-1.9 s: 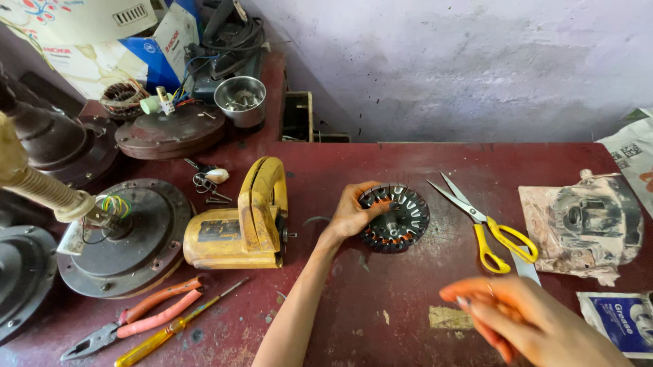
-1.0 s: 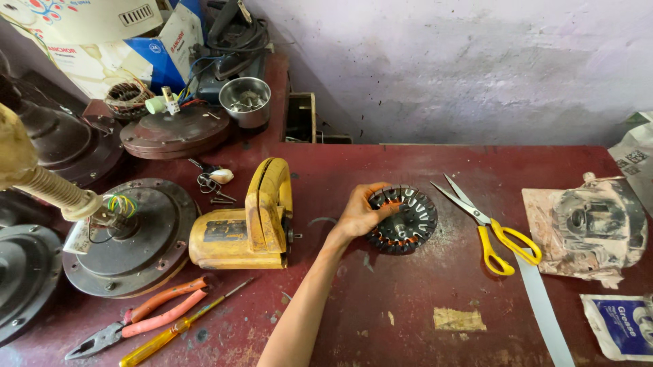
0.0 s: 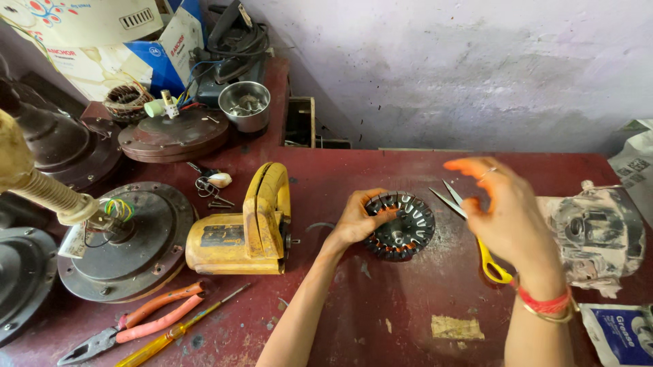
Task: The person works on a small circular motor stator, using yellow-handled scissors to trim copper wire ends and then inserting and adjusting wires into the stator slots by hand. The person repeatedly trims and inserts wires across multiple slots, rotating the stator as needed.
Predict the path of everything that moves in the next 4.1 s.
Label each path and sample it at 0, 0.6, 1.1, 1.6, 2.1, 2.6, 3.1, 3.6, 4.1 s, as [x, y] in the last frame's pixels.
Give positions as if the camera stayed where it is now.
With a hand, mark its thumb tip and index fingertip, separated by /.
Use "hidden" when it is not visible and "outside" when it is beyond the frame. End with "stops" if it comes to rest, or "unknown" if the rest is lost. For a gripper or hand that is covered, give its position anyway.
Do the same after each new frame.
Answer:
thin copper wire: [446, 192] [408, 217] [406, 216] [404, 215] [402, 214] [401, 213] [399, 212] [406, 209] [396, 206]
left hand: [396, 216]/[399, 204] [396, 217]/[399, 205] [399, 218]/[400, 201] [399, 219]/[402, 198] [400, 218]/[403, 198] [400, 218]/[403, 198] [393, 210]/[394, 189] stops
right hand: [468, 204]/[457, 171] [412, 220]/[413, 217] [411, 226]/[414, 226] [415, 228]/[417, 231] [417, 229]/[418, 230] [416, 228]/[416, 229] [404, 218]/[405, 213] [413, 215]/[412, 209] [401, 210]/[401, 205]

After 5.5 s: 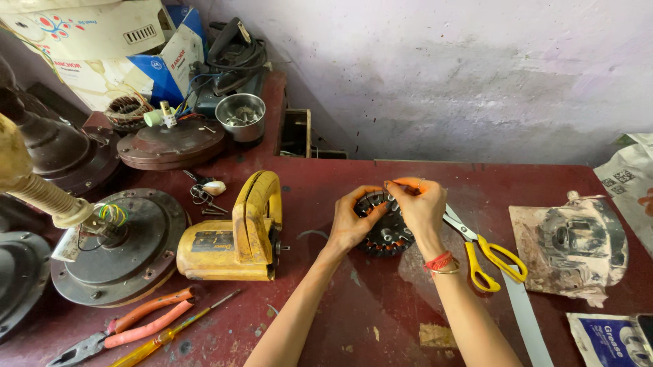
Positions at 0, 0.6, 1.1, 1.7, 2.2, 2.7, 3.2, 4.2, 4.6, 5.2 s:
thin copper wire: [386, 186] [403, 191] [406, 191] [404, 192] [401, 197] [392, 214] [394, 211] [395, 221] [374, 209] [403, 193]
left hand: [387, 206]/[382, 192] [388, 212]/[385, 201] [386, 211]/[385, 204] [386, 209]/[384, 204] [387, 210]/[385, 203] [384, 211]/[382, 199] [383, 212]/[382, 200] [381, 212]/[384, 194] [385, 213]/[381, 197] [386, 208]/[382, 199]
right hand: [392, 184]/[397, 183] [405, 190]/[400, 194] [412, 190]/[412, 188] [409, 192]/[415, 188] [410, 202]/[407, 199] [399, 217]/[397, 214] [399, 211]/[400, 208] [403, 225]/[403, 220] [384, 211]/[382, 203] [411, 194]/[411, 190]

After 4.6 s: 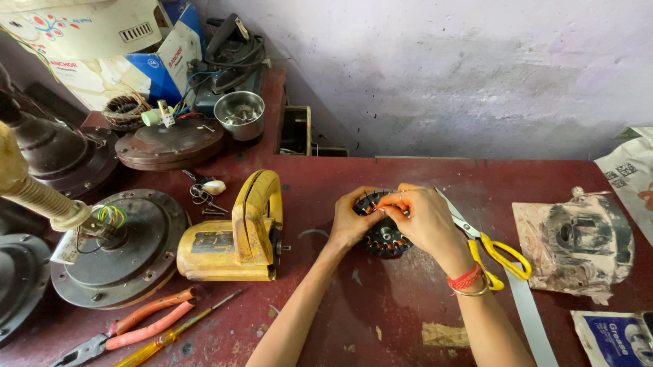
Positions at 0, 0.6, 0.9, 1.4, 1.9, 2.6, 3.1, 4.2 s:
thin copper wire: [374, 207] [404, 190] [394, 177] [394, 176] [400, 190] [407, 184] [401, 193] [384, 215]
right hand: [384, 208]/[382, 201] [412, 191]/[412, 187] [399, 176]/[402, 171] [399, 175]/[402, 172] [404, 190]/[397, 190] [414, 184]/[417, 181] [408, 196]/[411, 191] [392, 220]/[391, 214]

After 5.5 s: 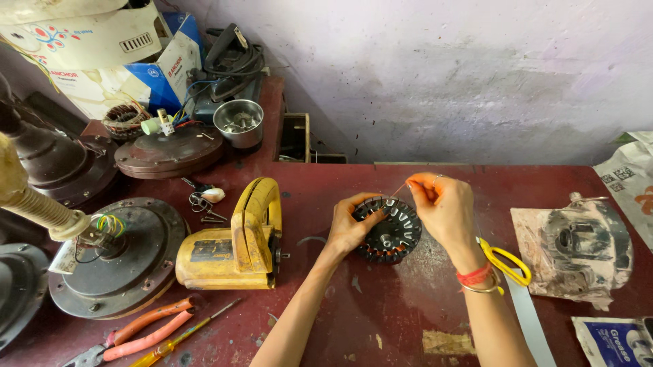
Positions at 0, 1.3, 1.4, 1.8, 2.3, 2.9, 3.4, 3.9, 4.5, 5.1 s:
thin copper wire: [400, 190] [396, 195] [399, 198] [412, 196] [412, 203] [393, 219] [391, 228] [391, 237] [399, 240] [382, 203]
right hand: [411, 185]/[412, 182] [398, 196]/[399, 194] [400, 202]/[402, 199] [425, 196]/[425, 192] [421, 204]/[425, 197] [399, 221]/[401, 215] [395, 230]/[397, 223] [398, 241]/[398, 234] [405, 245]/[406, 233] [389, 203]/[388, 198]

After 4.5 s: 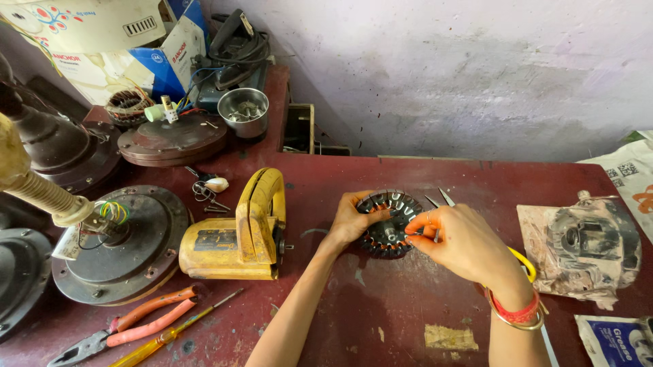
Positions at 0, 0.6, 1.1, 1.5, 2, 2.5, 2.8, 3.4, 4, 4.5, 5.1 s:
thin copper wire: [404, 234] [388, 196] [396, 179] [397, 187] [401, 191] [402, 192] [404, 194] [409, 193] [407, 189] [401, 186] [396, 222]
right hand: [410, 239]/[411, 227] [395, 197]/[394, 192] [401, 178]/[402, 174] [405, 191]/[395, 190] [405, 196]/[404, 193] [400, 200]/[398, 196] [405, 203]/[402, 199] [417, 193]/[418, 189] [414, 190]/[416, 186] [408, 185]/[410, 183] [400, 221]/[406, 219]

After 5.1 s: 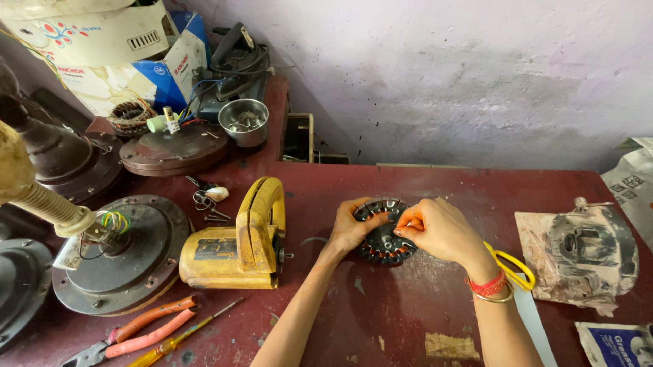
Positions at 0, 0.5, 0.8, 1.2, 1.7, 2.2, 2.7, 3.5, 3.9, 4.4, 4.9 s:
thin copper wire: [394, 229] [390, 223] [381, 216] [421, 237] [399, 180] [401, 186] [430, 283] [424, 284] [420, 275] [423, 286] [424, 295]
left hand: [388, 217]/[386, 208] [391, 225]/[387, 205] [386, 216]/[382, 202] [386, 214]/[384, 208] [386, 213]/[385, 207] [387, 212]/[384, 209] [387, 213]/[385, 207] [384, 211]/[381, 208] [383, 208]/[382, 204] [378, 211]/[378, 207] [377, 218]/[372, 205]
right hand: [398, 228]/[405, 226] [393, 224]/[397, 217] [389, 220]/[391, 217] [429, 235]/[433, 237] [423, 172]/[424, 170] [408, 185]/[409, 180] [385, 192]/[382, 190] [378, 190]/[375, 190] [374, 191]/[379, 200] [378, 200]/[382, 199] [378, 201]/[377, 202]

